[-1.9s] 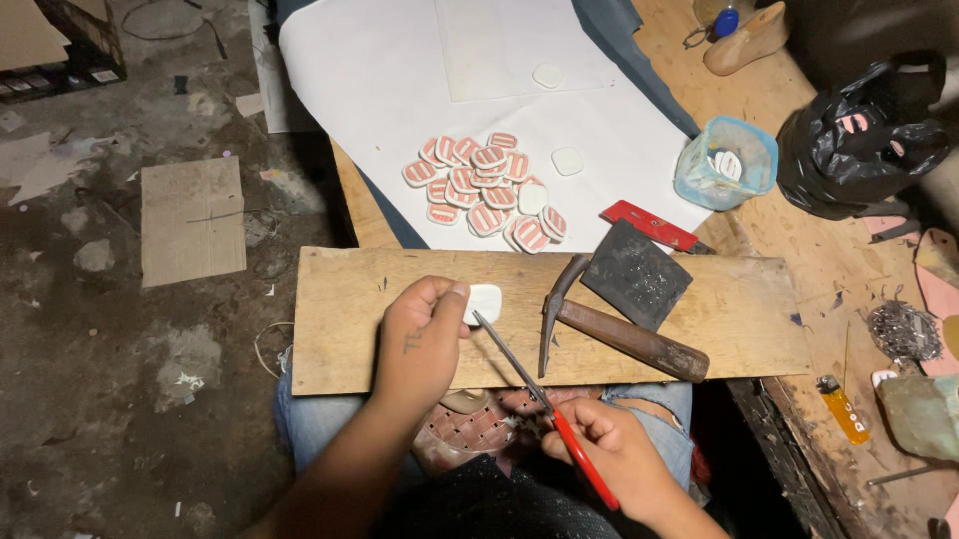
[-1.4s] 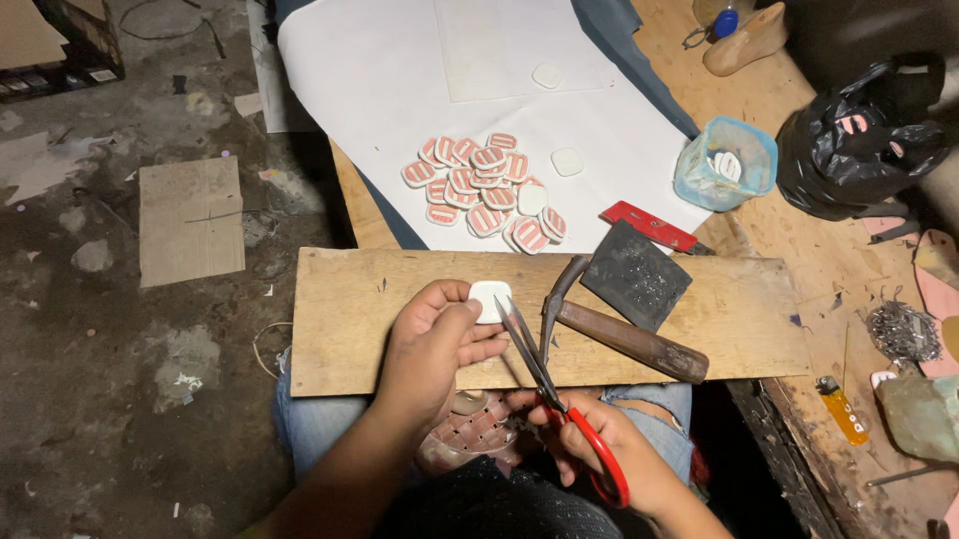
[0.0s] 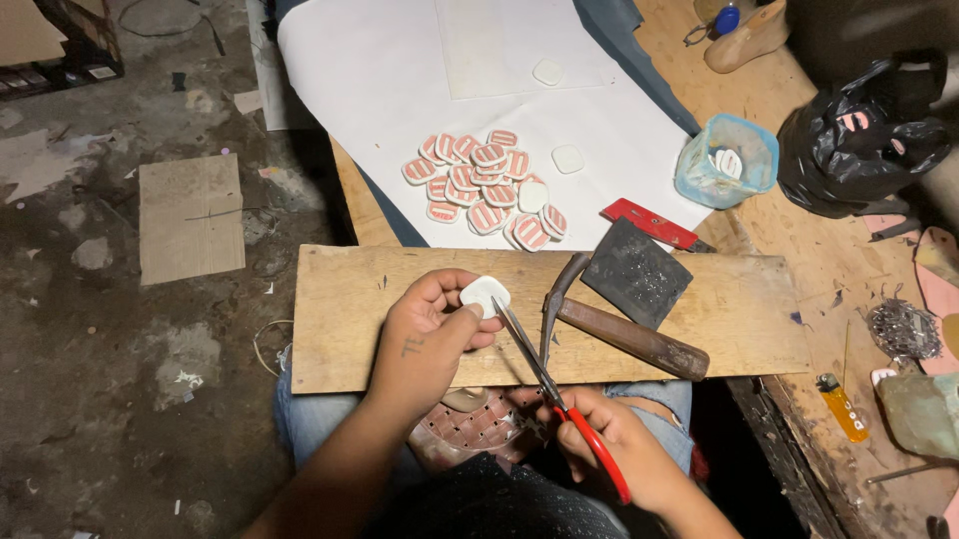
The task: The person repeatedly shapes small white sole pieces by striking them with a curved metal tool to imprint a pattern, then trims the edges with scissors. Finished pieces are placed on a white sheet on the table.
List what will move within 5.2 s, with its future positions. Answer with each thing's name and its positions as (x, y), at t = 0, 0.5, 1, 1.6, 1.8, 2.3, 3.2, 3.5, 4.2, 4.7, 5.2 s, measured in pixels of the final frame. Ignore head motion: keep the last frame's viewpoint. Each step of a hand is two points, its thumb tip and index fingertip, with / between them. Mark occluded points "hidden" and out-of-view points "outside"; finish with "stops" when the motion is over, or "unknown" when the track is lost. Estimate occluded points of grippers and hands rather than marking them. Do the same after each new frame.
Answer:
red-handled scissors: (560, 407) (551, 393) (544, 391) (547, 384) (545, 387) (545, 390) (663, 255) stops
wooden-handled cobbler's hammer: (607, 326) (607, 326) (607, 326) (607, 326) (607, 326) (607, 326) (607, 326) (600, 325) (588, 408) (601, 422) (600, 387)
small white slotted buckle piece: (484, 296) (487, 299) (482, 304) (482, 301) (483, 296) (483, 302) (487, 305) (500, 307) (525, 328) (537, 369) (508, 339)
left hand: (475, 308)/(479, 284) (480, 311)/(484, 291) (470, 309)/(482, 297) (474, 311)/(475, 305) (475, 307)/(473, 305) (472, 306)/(475, 309) (473, 314)/(477, 293) (484, 314)/(487, 296) (513, 345)/(513, 329) (512, 367)/(514, 357) (493, 356)/(494, 334)
right hand: (560, 430)/(539, 414) (547, 431)/(561, 404) (550, 424)/(550, 399) (546, 423)/(556, 386) (542, 426)/(550, 394) (556, 421)/(548, 397) (669, 293)/(687, 269) (600, 350)/(614, 313) (566, 412)/(556, 371) (566, 424)/(571, 399) (556, 388)/(564, 363)

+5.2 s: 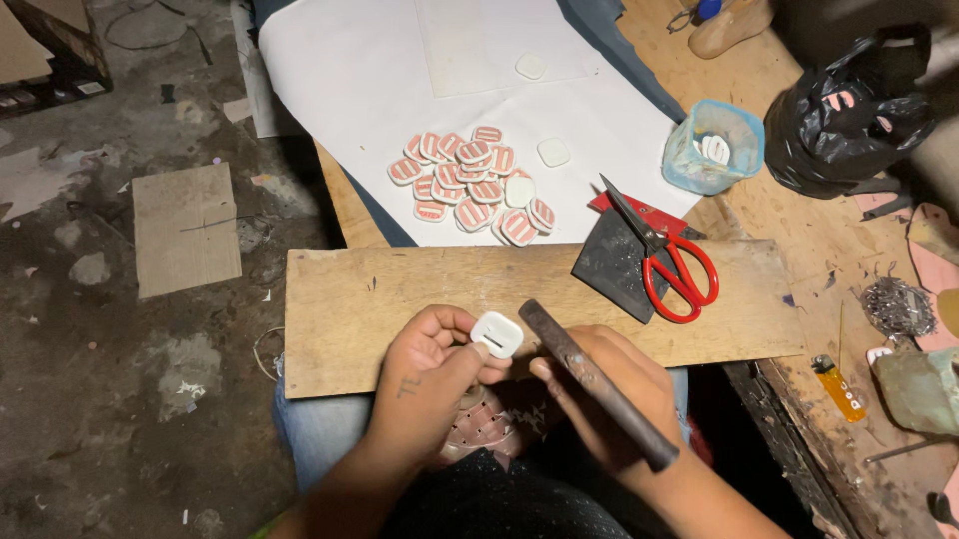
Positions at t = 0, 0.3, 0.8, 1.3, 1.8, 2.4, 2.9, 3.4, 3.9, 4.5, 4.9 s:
wooden-handled cobbler's hammer: (589, 377) (605, 349) (573, 410) (560, 422) (589, 418) (595, 319) (559, 301) (560, 296) (542, 302) (572, 321) (550, 322)
small white slotted buckle piece: (498, 334) (532, 359) (514, 340) (519, 356) (529, 374) (495, 317) stops
left hand: (482, 351)/(483, 330) (516, 371)/(515, 350) (499, 349)/(502, 342) (502, 361)/(505, 360) (506, 375)/(508, 372) (491, 343)/(492, 334) (489, 335)/(488, 321) (488, 333)/(487, 327) (479, 323)/(489, 313) (487, 339)/(485, 323) (492, 334)/(491, 327)
right hand: (544, 380)/(551, 355) (553, 370)/(551, 352) (545, 410)/(550, 378) (542, 416)/(540, 389) (542, 414)/(566, 407) (580, 345)/(590, 303) (545, 329)/(549, 297) (550, 316)/(547, 299) (533, 330)/(532, 294) (555, 344)/(553, 307) (536, 339)/(536, 301)

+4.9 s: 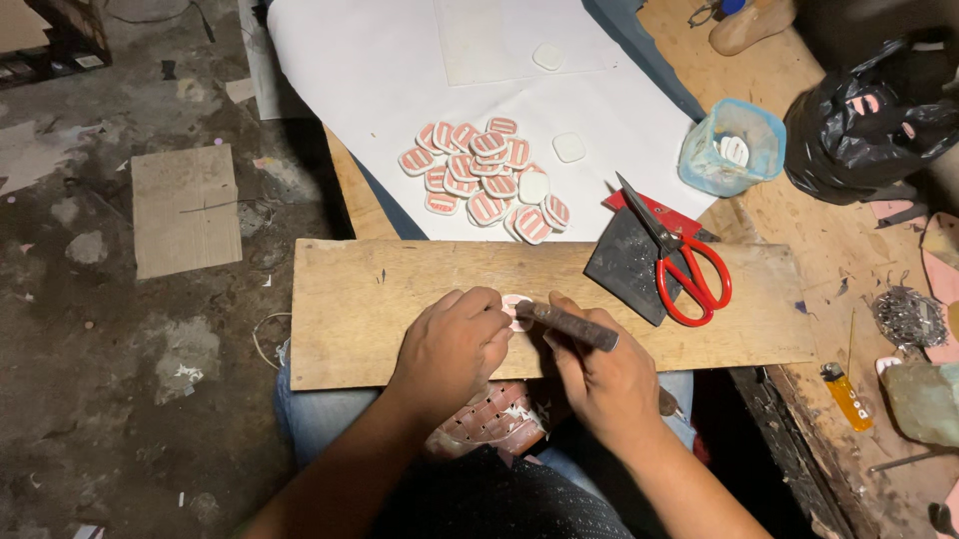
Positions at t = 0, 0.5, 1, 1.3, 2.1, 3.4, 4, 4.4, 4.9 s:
wooden-handled cobbler's hammer: (566, 325) (559, 306) (651, 354) (596, 415) (609, 414) (602, 392) (571, 408) (599, 419) (575, 417)
small white slotted buckle piece: (514, 311) (515, 313) (518, 306) (526, 328) (529, 336) (528, 348) (516, 356) (508, 344) (516, 358)
left hand: (507, 336)/(506, 328) (508, 337)/(505, 329) (500, 310)/(509, 291) (509, 334)/(514, 317) (512, 345)/(521, 331) (513, 351)/(528, 335) (509, 363)/(532, 350) (499, 347)/(515, 324) (510, 367)/(525, 352)
right hand: (552, 342)/(554, 303) (549, 324)/(554, 286) (603, 376)/(620, 338) (574, 414)/(577, 354) (565, 405)/(575, 358) (558, 397)/(561, 360) (537, 410)/(536, 358) (548, 412)/(555, 377) (548, 414)/(547, 368)

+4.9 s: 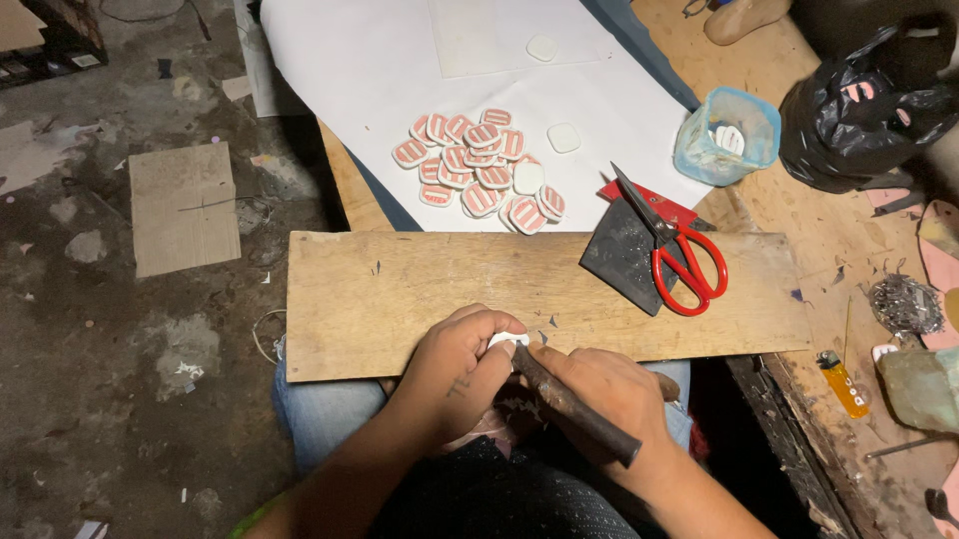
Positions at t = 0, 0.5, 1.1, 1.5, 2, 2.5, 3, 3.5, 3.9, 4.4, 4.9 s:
wooden-handled cobbler's hammer: (566, 398) (580, 384) (538, 318) (535, 318) (546, 322) (530, 297) (517, 310) (544, 305) (578, 282) (602, 303) (602, 303)
small white slotted buckle piece: (508, 341) (511, 303) (490, 298) (491, 300) (490, 302) (488, 304) (490, 286) (493, 304) (489, 296) (541, 312) (709, 121)
left hand: (501, 350)/(517, 336) (501, 320)/(502, 304) (489, 332)/(491, 318) (482, 331)/(481, 325) (481, 328)/(481, 319) (482, 328)/(480, 322) (483, 326)/(480, 324) (491, 327)/(483, 318) (468, 291)/(481, 295) (505, 298)/(506, 288) (498, 257)/(479, 260)
right hand: (540, 395)/(539, 350) (551, 382)/(564, 362) (540, 343)/(526, 293) (529, 347)/(516, 296) (529, 341)/(524, 289) (511, 322)/(508, 284) (505, 322)/(500, 278) (543, 322)/(537, 267) (577, 307)/(575, 270) (570, 312)/(564, 296) (751, 122)/(749, 116)

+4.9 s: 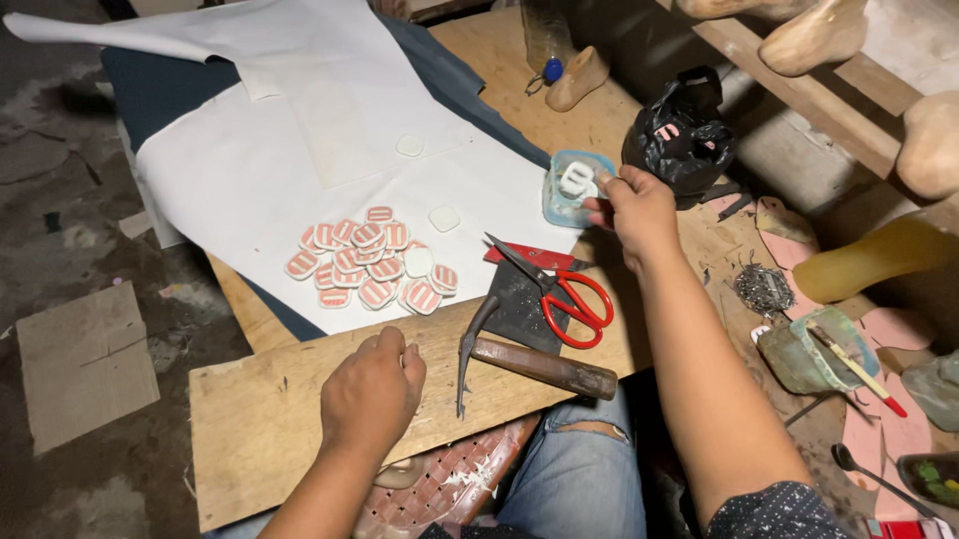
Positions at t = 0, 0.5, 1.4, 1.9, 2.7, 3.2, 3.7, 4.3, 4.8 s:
small white slotted buckle piece: (577, 180) (605, 195) stops
long wooden board: (437, 374) (437, 374) (437, 374) (465, 383) (483, 393) (495, 409) (489, 389) (481, 394) (481, 394)
left hand: (411, 351)/(393, 359) (444, 341)/(425, 349) (439, 474)/(468, 396) (463, 465)/(485, 395) outside outside/(292, 524) (370, 493)/(348, 452) (440, 446)/(428, 394) (431, 453)/(420, 401)
right hand: (600, 181)/(598, 175) (552, 375)/(556, 332) (635, 348)/(635, 341) (653, 371)/(626, 373) (648, 382)/(620, 378) (660, 386)/(633, 385) (663, 380)/(649, 432) (495, 364)/(500, 349) (471, 298)/(466, 282)

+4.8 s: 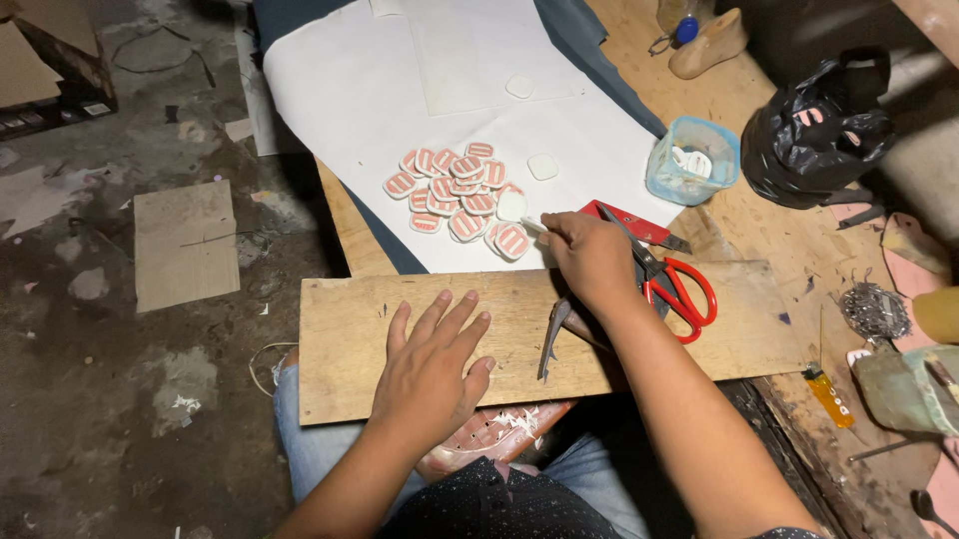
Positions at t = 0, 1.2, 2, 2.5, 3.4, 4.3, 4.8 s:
red-handled scissors: (653, 269) (653, 269) (653, 269) (653, 269) (648, 301) (538, 412) (524, 411)
small white piece with pink back: (533, 226) (544, 249) (558, 248) (534, 287) (450, 331) (463, 324) (465, 321)
left hand: (487, 365)/(485, 317) (497, 419)/(529, 330) (341, 317)/(302, 272) (425, 349)/(411, 297) (460, 349)/(453, 308) (443, 325)/(454, 333) (445, 326)/(455, 329)
right hand: (549, 235)/(547, 219) (543, 258)/(546, 236) (554, 251)/(563, 244) (554, 290)/(556, 280) (663, 353)/(656, 308) (543, 439)/(521, 428) (535, 436)/(519, 437)

